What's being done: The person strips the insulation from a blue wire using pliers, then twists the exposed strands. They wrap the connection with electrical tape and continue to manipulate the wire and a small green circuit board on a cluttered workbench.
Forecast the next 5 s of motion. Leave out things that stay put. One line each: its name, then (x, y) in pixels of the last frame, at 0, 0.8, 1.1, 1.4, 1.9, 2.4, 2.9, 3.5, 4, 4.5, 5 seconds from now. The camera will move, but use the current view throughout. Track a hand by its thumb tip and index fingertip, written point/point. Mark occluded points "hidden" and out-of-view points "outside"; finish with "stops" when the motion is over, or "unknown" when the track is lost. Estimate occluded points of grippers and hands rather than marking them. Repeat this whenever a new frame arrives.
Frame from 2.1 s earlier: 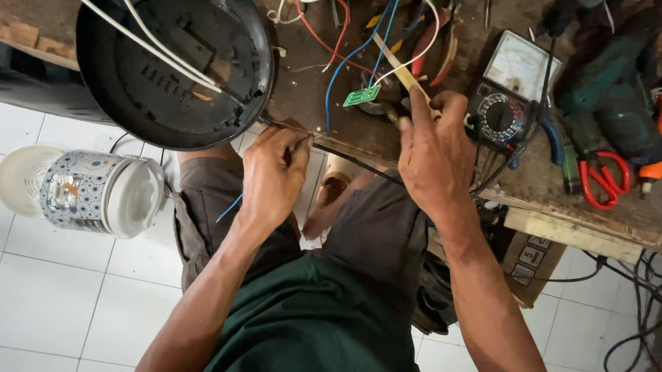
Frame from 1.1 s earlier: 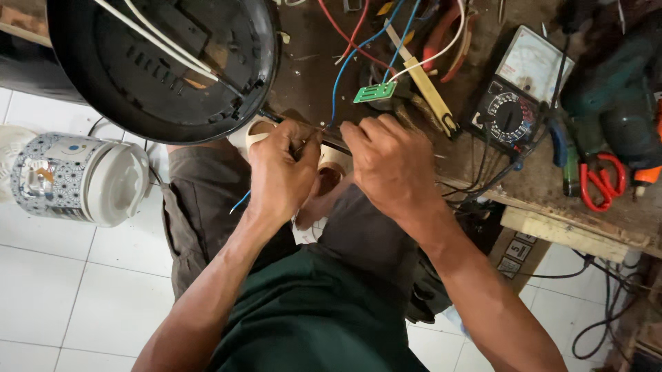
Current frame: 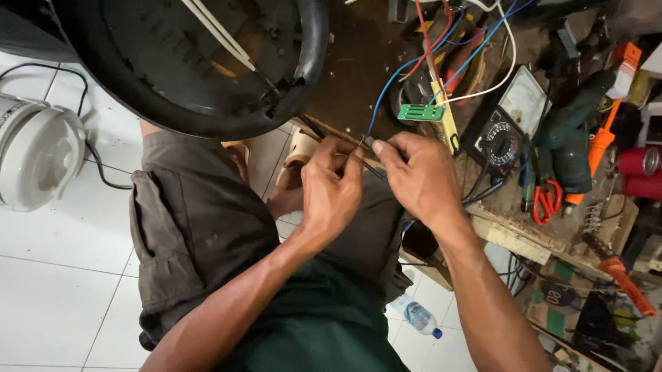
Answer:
long blue motor wire: (391, 81) (396, 77) (399, 80) (405, 81) (412, 85) (403, 78) (403, 79) (399, 70) (412, 88) (411, 78) (400, 78)
small green circuit board: (421, 113) (418, 111) (415, 114) (433, 116) (442, 120) (425, 117) (425, 117) (414, 100) (432, 122) (426, 115) (426, 115)
right hand: (381, 145)/(380, 156) (374, 146)/(386, 157) (374, 154)/(381, 164) (368, 145)/(380, 163) (367, 142)/(368, 163) (372, 150)/(370, 160) (375, 149)/(372, 163) (364, 147)/(377, 158) (368, 151)/(372, 166) (363, 143)/(360, 156) (379, 153)/(375, 160)

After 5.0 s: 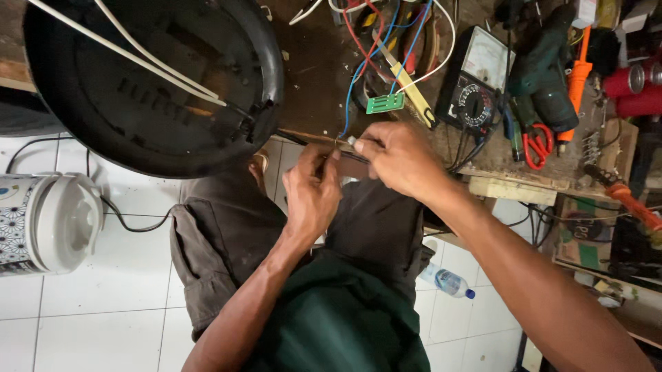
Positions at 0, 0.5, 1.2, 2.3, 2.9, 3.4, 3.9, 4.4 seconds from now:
short loose blue wire: hidden (321, 245) (339, 238) (359, 212) hidden hidden hidden hidden
long blue motor wire: (358, 72) (361, 75) (365, 74) (371, 75) (373, 77) stops
small metal clipper: (356, 144) (353, 147) (360, 143) (366, 144) stops
left hand: (332, 154)/(338, 156) (337, 157)/(345, 157) (351, 156)/(358, 161) (353, 154)/(358, 154) stops
right hand: (357, 145)/(356, 151) (355, 147)/(355, 155) (359, 142)/(361, 150) (367, 145)/(369, 152) stops

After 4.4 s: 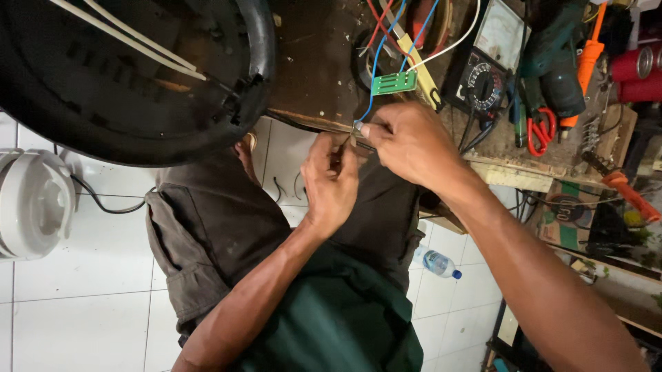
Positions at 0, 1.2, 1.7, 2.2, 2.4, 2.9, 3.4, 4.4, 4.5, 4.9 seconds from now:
short loose blue wire: hidden hidden hidden hidden (302, 240) (306, 265) (308, 266) hidden hidden hidden
long blue motor wire: (376, 56) (379, 79) (378, 51) (370, 48) (353, 35) (368, 28) (366, 22) (330, 32) (328, 25) (316, 23)
small metal clipper: (366, 128) hidden (385, 207) (399, 203) (389, 163) (364, 101) (375, 110) hidden hidden hidden
small green circuit board: (394, 83) (411, 95) (388, 81) (388, 81) (388, 81) (399, 81) (407, 86) (337, 80) (334, 76) (322, 69)
left hand: (350, 142)/(353, 141) (344, 142)/(349, 143) (344, 140)/(350, 144) (338, 139)/(340, 144) (336, 136)/(340, 138) (321, 148)/(327, 143) (328, 136)/(326, 135) (322, 152)/(319, 146) (321, 150)/(316, 141) (320, 135)/(316, 132)
right hand: (369, 129)/(371, 139) (360, 137)/(355, 147) (350, 127)/(346, 138) (371, 126)/(368, 140) (377, 142)/(377, 143) (330, 111)/(325, 105) (340, 119)/(334, 114) (321, 111)/(320, 99) (318, 110)/(315, 99) (317, 98)/(308, 88)

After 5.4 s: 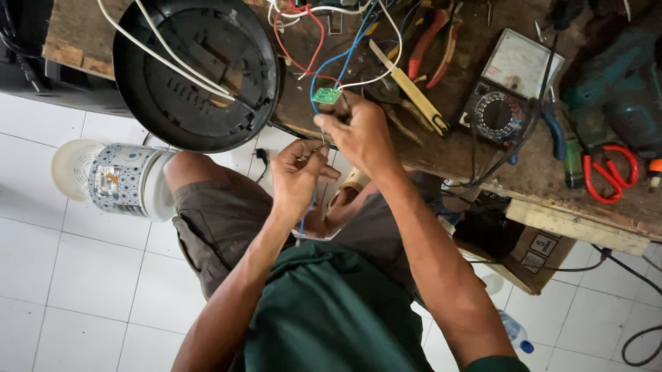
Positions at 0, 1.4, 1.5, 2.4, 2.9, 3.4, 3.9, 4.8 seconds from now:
short loose blue wire: (306, 212) (313, 219) (313, 220) (320, 231) (314, 234) hidden hidden hidden
long blue motor wire: (322, 66) (323, 71) (323, 72) (326, 74) (325, 74) (342, 66) (351, 80) (344, 71)
small metal clipper: (344, 107) hidden hidden hidden hidden hidden hidden (396, 192)
small green circuit board: (327, 95) (339, 106) (339, 106) (339, 106) (334, 103) (326, 86) (338, 87) (376, 104)
left hand: (324, 148)/(325, 146) (324, 144)/(325, 147) (325, 144)/(326, 147) (329, 146)/(331, 147) (328, 145)/(336, 152) (337, 153)/(344, 151) (324, 152)/(334, 147) (327, 145)/(333, 153)
right hand: (319, 117)/(319, 110) (336, 128)/(340, 137) (335, 126)/(339, 135) (335, 130)/(341, 137) (328, 137)/(342, 139) (321, 135)/(341, 141) (324, 136)/(342, 147) (334, 130)/(340, 142)

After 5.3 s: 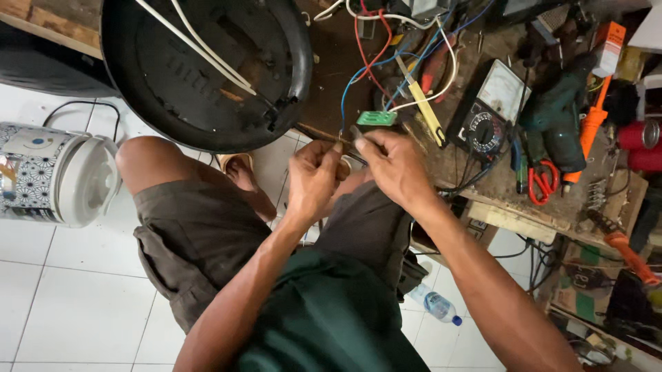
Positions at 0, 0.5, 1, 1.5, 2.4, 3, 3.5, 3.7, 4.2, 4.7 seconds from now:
long blue motor wire: (359, 72) (361, 79) (364, 80) (363, 81) (373, 83) (366, 80) (371, 78) (373, 76) (396, 89) (397, 91)
small metal clipper: (358, 134) (353, 139) (351, 147) (351, 148) (351, 146) hidden hidden hidden (400, 210) (379, 196)
small green circuit board: (376, 118) (376, 118) (376, 118) (376, 118) (380, 114) (372, 111) (362, 98) (367, 99) (406, 112) (397, 108)
left hand: (339, 147)/(346, 157) (340, 146)/(349, 153) (338, 149)/(346, 153) (338, 148)/(346, 153) (338, 152)/(343, 154) (335, 155)/(343, 159) (341, 159)/(343, 157) (337, 155)/(342, 152) (324, 144)/(336, 142) (331, 146)/(337, 150)
right hand: (358, 142)/(355, 151) (352, 142)/(352, 145) (351, 136)/(354, 145) (353, 136)/(357, 143) (353, 137)/(357, 148) (351, 141)/(361, 142) (338, 144)/(360, 150) (339, 144)/(357, 151) (357, 146)/(357, 154) (352, 126)/(351, 139)

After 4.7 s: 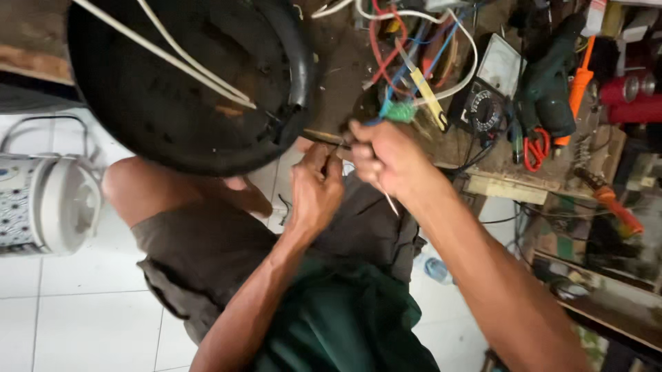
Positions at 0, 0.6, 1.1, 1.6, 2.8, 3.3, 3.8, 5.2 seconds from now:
short loose blue wire: hidden hidden (334, 245) hidden hidden (349, 240) (331, 239) hidden
long blue motor wire: (393, 89) (366, 84) (362, 81) (355, 78) (367, 79) (364, 80) (343, 79) (349, 81)
small metal clipper: (387, 198) (380, 168) (374, 139) hidden (386, 138) (390, 136) (370, 144) hidden
small green circuit board: (398, 110) (381, 122) (381, 122) (381, 122) (381, 122) (381, 122) (381, 122) (382, 128)
left hand: (331, 153)/(337, 156) (357, 175)/(366, 180) (343, 180)/(349, 187) (347, 175)/(350, 170) (367, 179)/(364, 174) (360, 176)/(358, 169) (342, 161)/(342, 161) (342, 161)/(343, 162)
right hand: (350, 130)/(351, 143) (362, 152)/(363, 138) (342, 153)/(342, 151) (348, 145)/(347, 146) (360, 147)/(359, 150) (366, 144)/(363, 147) (376, 151)/(367, 151) (346, 147)/(350, 142)

